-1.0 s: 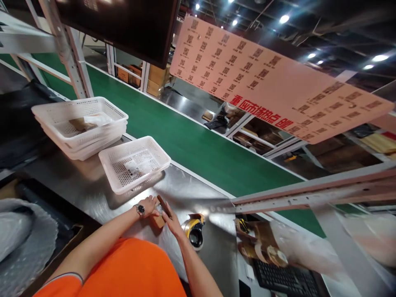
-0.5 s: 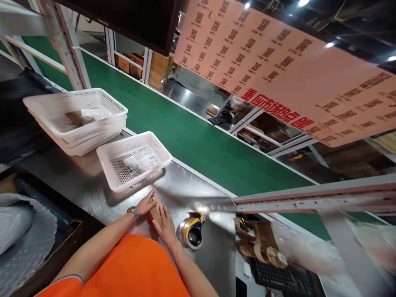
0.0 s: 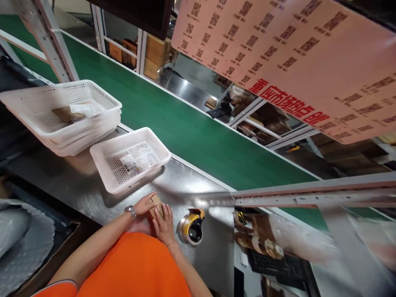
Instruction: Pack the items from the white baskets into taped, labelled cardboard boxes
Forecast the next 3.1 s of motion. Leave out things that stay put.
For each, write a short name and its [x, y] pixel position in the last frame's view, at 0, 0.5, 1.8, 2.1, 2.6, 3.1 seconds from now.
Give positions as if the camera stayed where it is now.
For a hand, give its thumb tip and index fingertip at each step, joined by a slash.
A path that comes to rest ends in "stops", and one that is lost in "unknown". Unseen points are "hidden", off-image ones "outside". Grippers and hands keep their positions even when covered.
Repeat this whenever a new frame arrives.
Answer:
left hand: [159, 203]/[158, 193] [156, 203]/[158, 195] [156, 211]/[157, 204] [156, 216]/[159, 202] [156, 216]/[159, 202] [156, 206]/[158, 202]
right hand: [155, 221]/[153, 210] [156, 220]/[158, 208] [159, 221]/[158, 211] [159, 220]/[161, 209] [162, 219]/[161, 209] [163, 214]/[161, 205]

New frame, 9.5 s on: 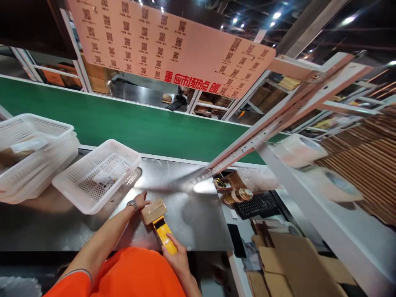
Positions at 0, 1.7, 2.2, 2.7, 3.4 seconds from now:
yellow tape dispenser with tape roll: [165, 234] [163, 221] [164, 228] [158, 213] [162, 221]
left hand: [152, 200]/[149, 197] [149, 219]/[147, 204] [146, 216]/[146, 199] [149, 222]/[148, 200] [149, 215]/[148, 198]
right hand: [163, 248]/[165, 237] [162, 232]/[162, 222] [161, 236]/[161, 227] [156, 223]/[157, 216] [159, 226]/[161, 220]

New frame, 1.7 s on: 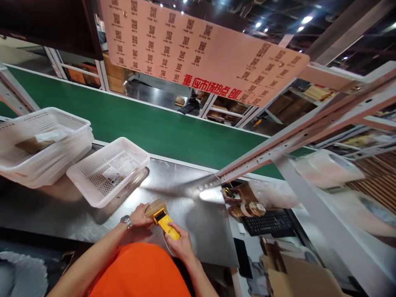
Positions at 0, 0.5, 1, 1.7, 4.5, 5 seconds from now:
yellow tape dispenser with tape roll: [166, 224] [166, 232] [161, 216] [165, 225] [201, 220] [201, 220]
white printed shipping label: [112, 175] [112, 175] [112, 175] [112, 175] [125, 192] [150, 231]
left hand: [151, 221]/[151, 205] [149, 217]/[150, 200] [151, 223]/[152, 201] [151, 216]/[152, 199] [123, 190]/[125, 196] [153, 239]/[150, 244]
right hand: [164, 236]/[164, 226] [162, 239]/[163, 230] [158, 226]/[160, 219] [161, 229]/[163, 223] [152, 208]/[167, 200] [152, 241]/[153, 248]

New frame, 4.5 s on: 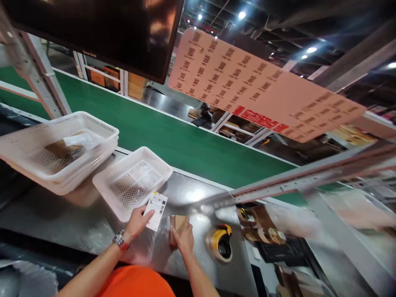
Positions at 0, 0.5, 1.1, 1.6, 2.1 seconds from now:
white printed shipping label: [155, 210] [185, 259] outside outside outside
left hand: [155, 209]/[154, 214] [191, 270]/[183, 272] outside outside outside
right hand: [174, 226]/[187, 218] [189, 271]/[186, 278] outside outside outside

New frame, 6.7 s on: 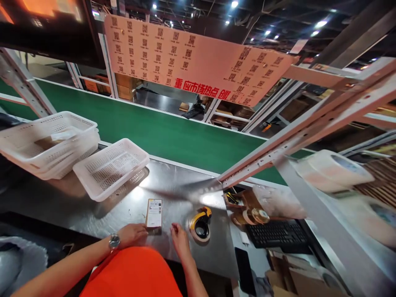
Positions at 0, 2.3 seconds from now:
left hand: [144, 240]/[149, 237] [129, 245]/[134, 240]
right hand: [171, 228]/[168, 226] [152, 216]/[150, 226]

